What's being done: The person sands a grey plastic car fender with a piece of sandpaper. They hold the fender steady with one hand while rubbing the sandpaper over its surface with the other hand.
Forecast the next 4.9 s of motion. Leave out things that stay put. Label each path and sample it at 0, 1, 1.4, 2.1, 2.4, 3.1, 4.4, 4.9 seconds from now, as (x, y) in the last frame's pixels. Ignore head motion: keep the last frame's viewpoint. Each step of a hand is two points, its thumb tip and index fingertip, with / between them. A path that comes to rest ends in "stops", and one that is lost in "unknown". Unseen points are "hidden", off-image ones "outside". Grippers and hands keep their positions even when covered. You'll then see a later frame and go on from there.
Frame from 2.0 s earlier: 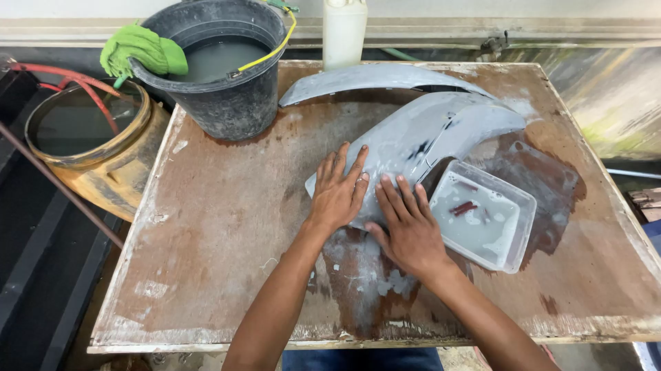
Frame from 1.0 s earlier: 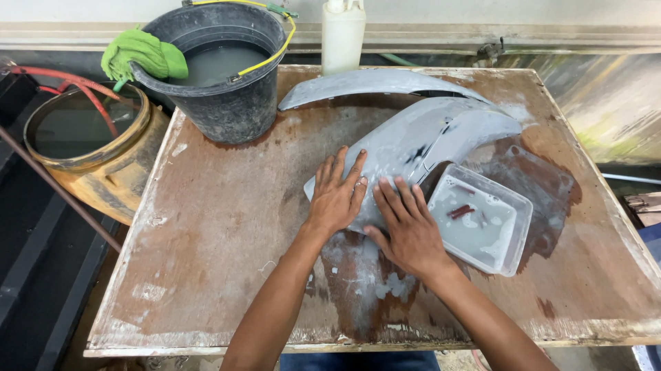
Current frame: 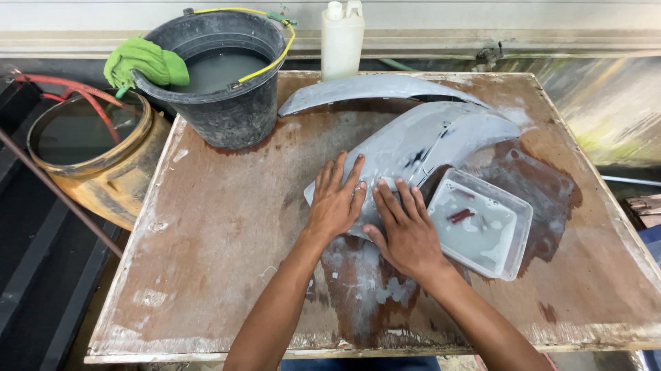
small dark red sandpaper piece: (460, 215) (453, 217) (451, 218) (450, 200) (409, 197) (391, 203) (399, 204) (398, 201)
left hand: (362, 186)/(362, 157) (362, 184)/(358, 155) (362, 184)/(357, 154) (362, 183)/(358, 154) (363, 184)/(360, 158) (383, 197)/(381, 179) (388, 210)/(384, 202) (372, 190)/(372, 184)
right hand: (362, 227)/(375, 189) (428, 216)/(431, 212) (459, 228)/(459, 214) (450, 212)/(452, 184) (405, 210)/(408, 189) (393, 203)/(395, 180) (389, 217)/(402, 217) (401, 209)/(393, 199)

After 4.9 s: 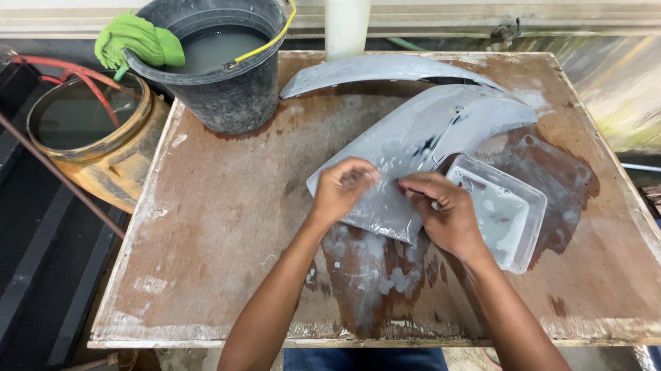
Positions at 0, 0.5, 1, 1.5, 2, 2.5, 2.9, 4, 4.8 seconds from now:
left hand: (375, 175)/(375, 169) (357, 169)/(346, 141) stops
right hand: (406, 195)/(397, 185) (383, 236)/(376, 207) (368, 247)/(370, 205) (362, 217)/(373, 178) (381, 194)/(375, 174) (384, 189)/(375, 170) (391, 183)/(382, 165) (380, 218)/(372, 208) (386, 198)/(379, 193)

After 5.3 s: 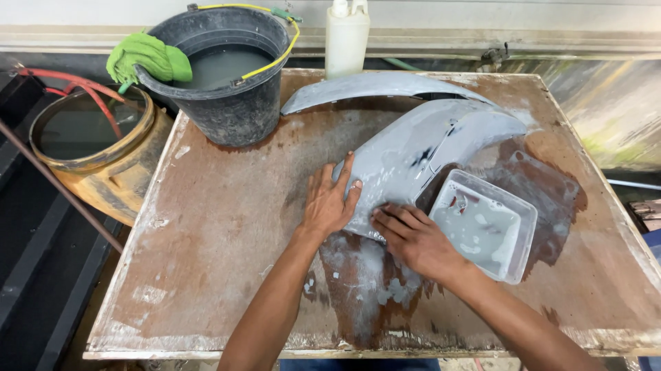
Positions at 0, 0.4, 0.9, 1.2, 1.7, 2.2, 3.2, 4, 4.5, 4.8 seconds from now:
left hand: (357, 184)/(353, 154) (362, 195)/(376, 170) (373, 238)/(377, 174) (372, 217)/(379, 174) (370, 178)/(363, 149) (372, 181)/(365, 148) stops
right hand: (384, 233)/(374, 223) (390, 236)/(376, 227) (390, 228)/(382, 220) (392, 238)/(382, 229) (393, 230)/(384, 218) (390, 242)/(381, 228) (390, 251)/(386, 226) (383, 208)/(378, 185) (387, 207)/(380, 186) (396, 226)/(387, 205)

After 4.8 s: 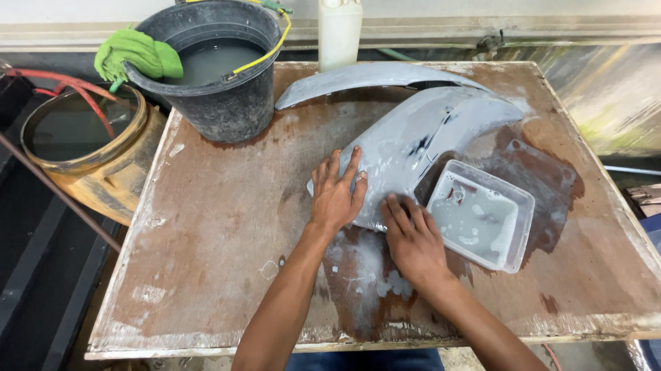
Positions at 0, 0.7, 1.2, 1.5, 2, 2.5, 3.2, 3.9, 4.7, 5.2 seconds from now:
clear plastic tub of soapy water: (478, 215) (478, 215) (478, 215) (478, 215) (478, 215) (478, 215) (478, 215) (480, 217) (500, 199) (498, 198)
right hand: (391, 223)/(381, 201) (383, 197)/(375, 175) (381, 192)/(376, 174) (385, 207)/(377, 194) (393, 192)/(389, 187) (404, 192)/(397, 185) (386, 237)/(376, 226) (424, 229)/(423, 216) (461, 204)/(453, 200) (458, 179)/(453, 177)

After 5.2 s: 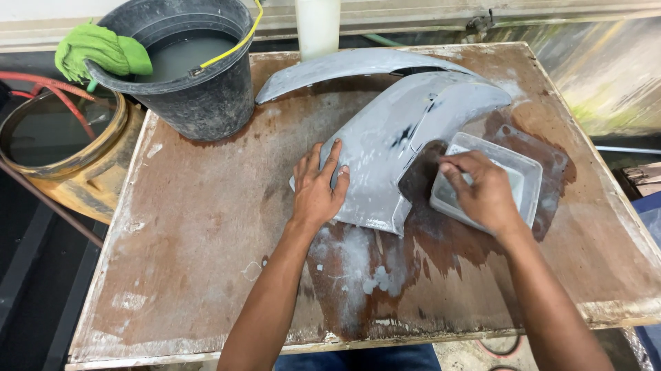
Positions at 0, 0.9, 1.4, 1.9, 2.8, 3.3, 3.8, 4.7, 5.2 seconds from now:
right hand: (444, 168)/(438, 165) (384, 219)/(375, 211) (368, 217)/(362, 208) (358, 259)/(353, 240) (371, 239)/(367, 229) (375, 232)/(366, 225) (370, 229)/(362, 222) (374, 222)/(364, 210) (371, 244)/(366, 216)

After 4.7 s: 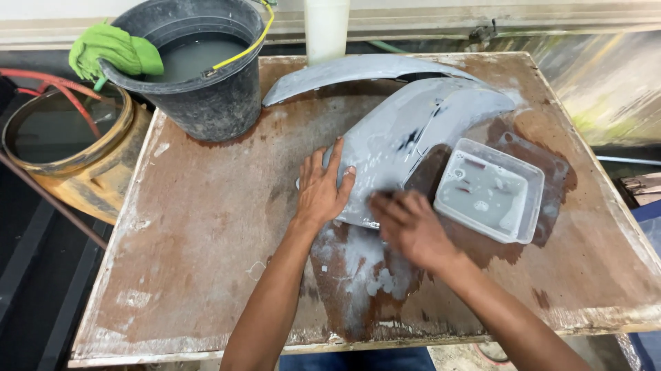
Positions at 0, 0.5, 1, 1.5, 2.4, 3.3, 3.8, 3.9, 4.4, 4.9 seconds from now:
right hand: (376, 223)/(367, 211) (373, 245)/(368, 217) (375, 238)/(371, 213) (366, 236)/(370, 201) (363, 247)/(373, 212) (359, 227)/(372, 190) (358, 210)/(369, 176) (367, 238)/(377, 203) (364, 218)/(375, 183) (358, 201)/(368, 166)

